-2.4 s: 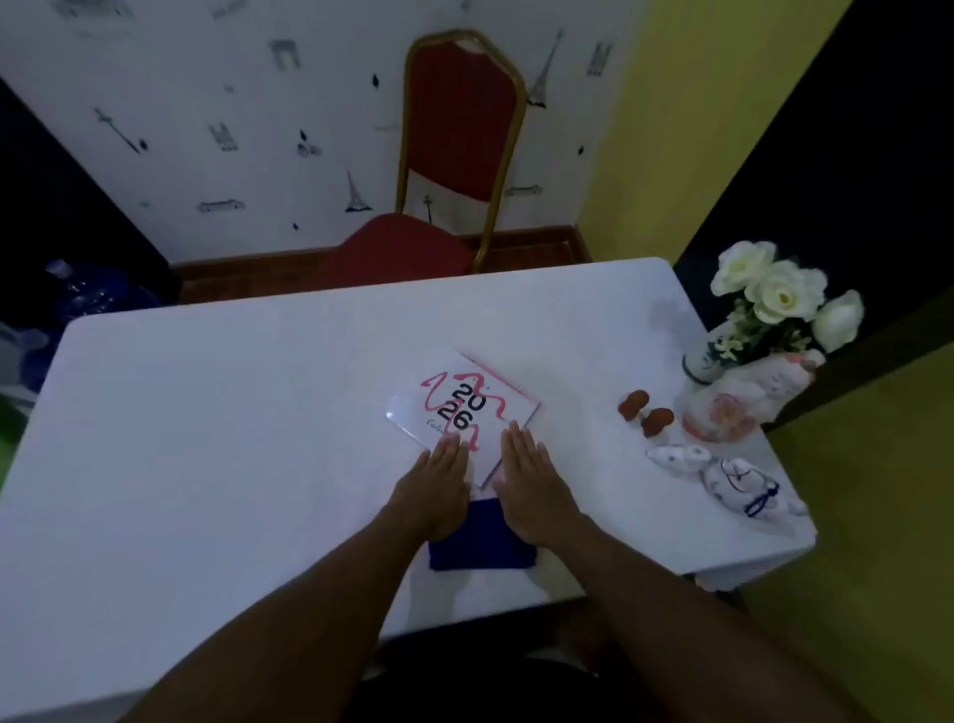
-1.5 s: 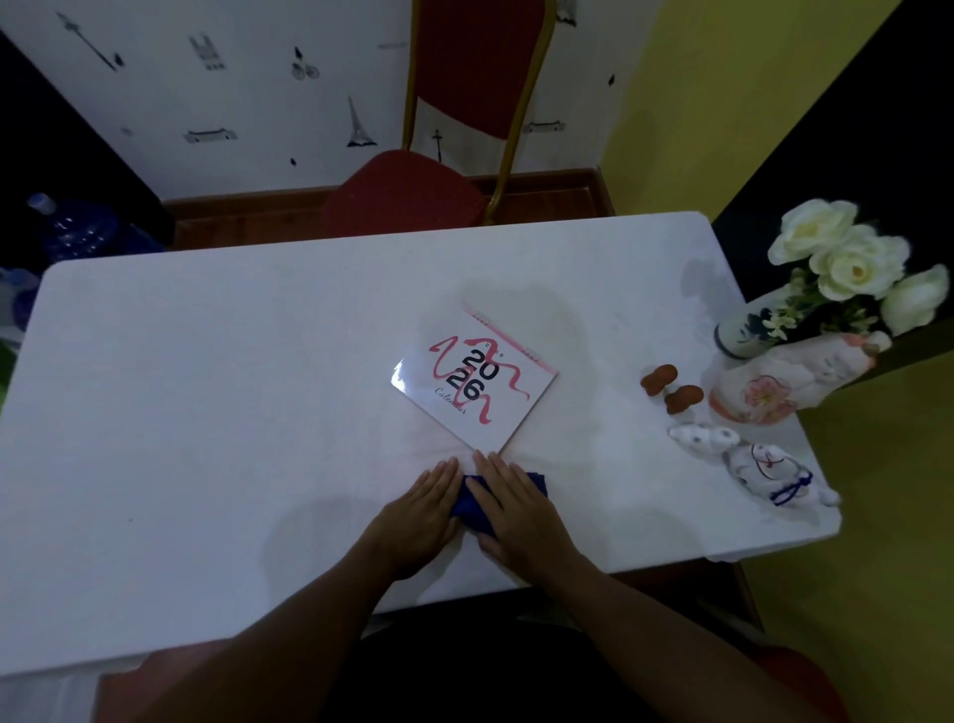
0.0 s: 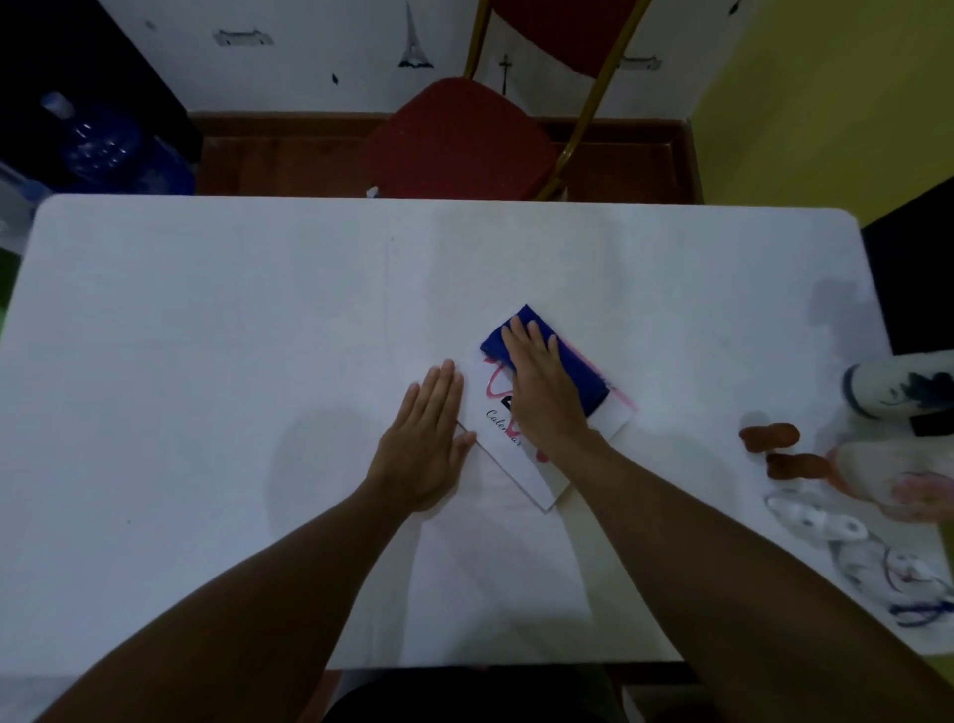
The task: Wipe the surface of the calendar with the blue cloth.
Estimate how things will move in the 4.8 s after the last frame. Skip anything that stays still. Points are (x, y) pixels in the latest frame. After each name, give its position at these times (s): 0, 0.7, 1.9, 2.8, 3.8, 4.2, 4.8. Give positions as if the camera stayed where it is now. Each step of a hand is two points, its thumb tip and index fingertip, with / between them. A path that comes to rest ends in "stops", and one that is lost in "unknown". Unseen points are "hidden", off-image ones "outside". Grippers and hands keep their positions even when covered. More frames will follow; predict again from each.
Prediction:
blue folded cloth: (544, 364) (556, 446) (546, 400) (573, 424) (604, 418) (611, 462) (546, 398)
right hand: (514, 372)/(513, 325) (538, 474)/(506, 433) (521, 413)/(503, 373) (544, 431)/(524, 398) (584, 432)/(559, 392) (611, 484)/(566, 454) (527, 413)/(501, 376)

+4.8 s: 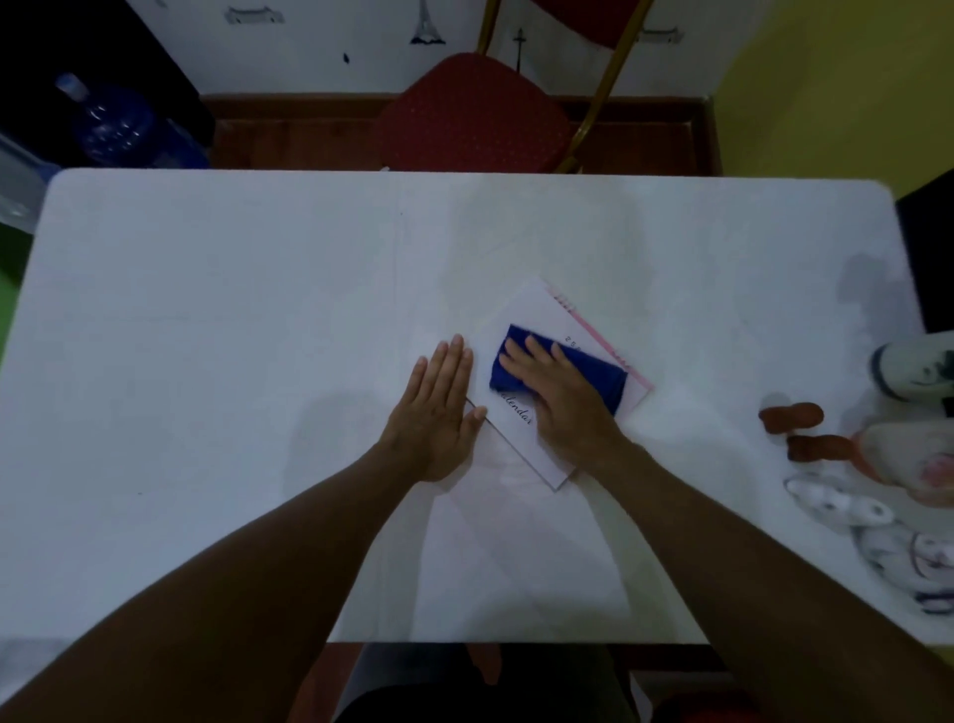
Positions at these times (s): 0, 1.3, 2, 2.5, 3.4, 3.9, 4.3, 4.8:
blue folded cloth: (558, 374) (543, 378) (547, 336) (578, 424) (574, 444) (541, 346) (605, 457) (578, 459)
right hand: (538, 390)/(512, 352) (523, 401)/(509, 359) (521, 345)/(517, 307) (545, 444)/(543, 395) (564, 465)/(525, 432) (525, 369)/(507, 325) (604, 462)/(572, 423) (562, 477)/(539, 434)

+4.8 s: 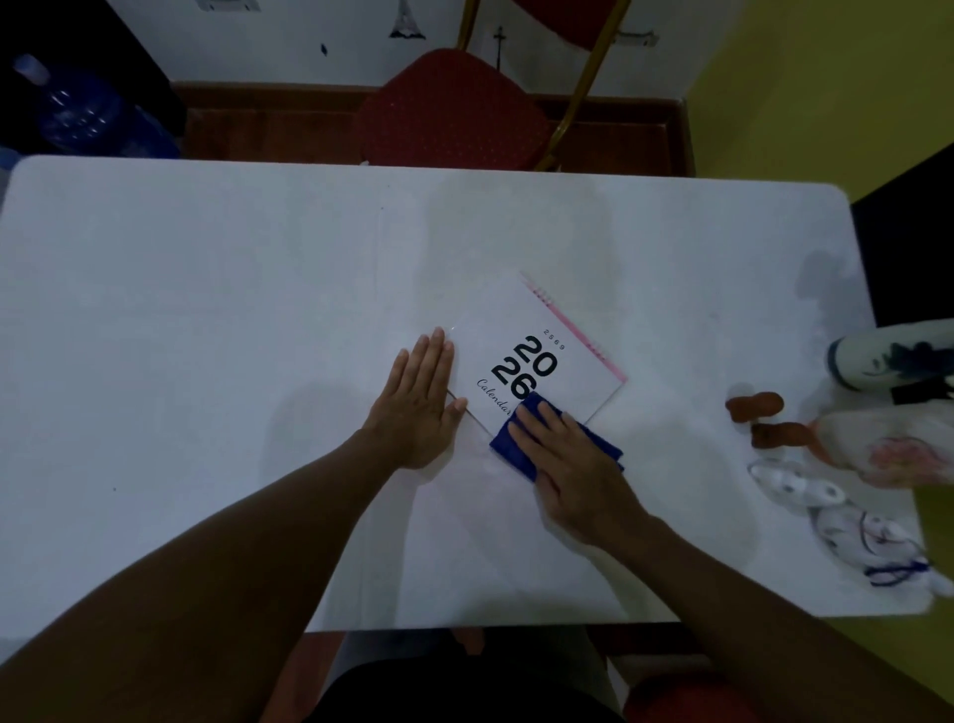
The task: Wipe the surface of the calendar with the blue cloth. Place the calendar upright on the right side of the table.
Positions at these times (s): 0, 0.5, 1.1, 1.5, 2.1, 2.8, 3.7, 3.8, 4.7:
blue folded cloth: (556, 449) (512, 331) (530, 452) (538, 471) (539, 540) stops
white 2026 desk calendar: (526, 371) (526, 371) (526, 371) (526, 371) (526, 371) (526, 371) (525, 375) (523, 372) (541, 350)
left hand: (460, 397)/(444, 343) (460, 397)/(444, 344) (492, 416)/(496, 367) (505, 441)/(510, 422) (500, 562)/(508, 502) (486, 460)/(487, 412) (468, 347)/(455, 305) (468, 343)/(449, 300) (464, 340)/(452, 308)
right hand: (541, 466)/(518, 426) (491, 343)/(487, 300) (551, 460)/(559, 408) (555, 471)/(560, 454) (559, 589)/(553, 530) (573, 460)/(581, 430) (574, 420)/(593, 398) (574, 418)/(597, 389) (598, 392)/(626, 352)

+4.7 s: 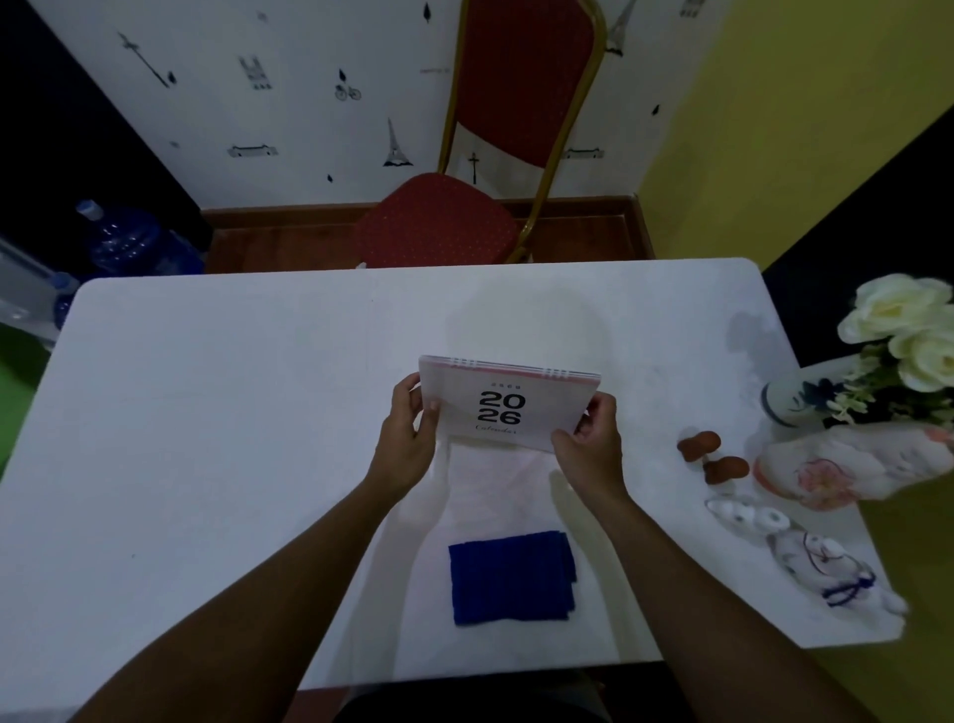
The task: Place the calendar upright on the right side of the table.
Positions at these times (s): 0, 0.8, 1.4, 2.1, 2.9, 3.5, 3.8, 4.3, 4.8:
white 2026 desk calendar: (504, 405) (503, 408) (503, 408) (508, 407) (695, 356) (702, 365) (701, 365) (712, 376) (716, 381)
left hand: (436, 400)/(427, 376) (421, 438)/(433, 402) (411, 447)/(415, 391) (469, 426)/(444, 358) (642, 364)/(652, 294) (642, 362)/(634, 309) (636, 375)/(645, 320) (649, 384)/(660, 327) (656, 387)/(667, 330)
right hand: (555, 438)/(574, 403) (566, 465)/(558, 424) (568, 482)/(556, 425) (561, 457)/(585, 383) (742, 412)/(778, 357) (752, 442)/(788, 389) (746, 449)/(773, 389) (747, 459)/(775, 405) (745, 451)/(789, 416)

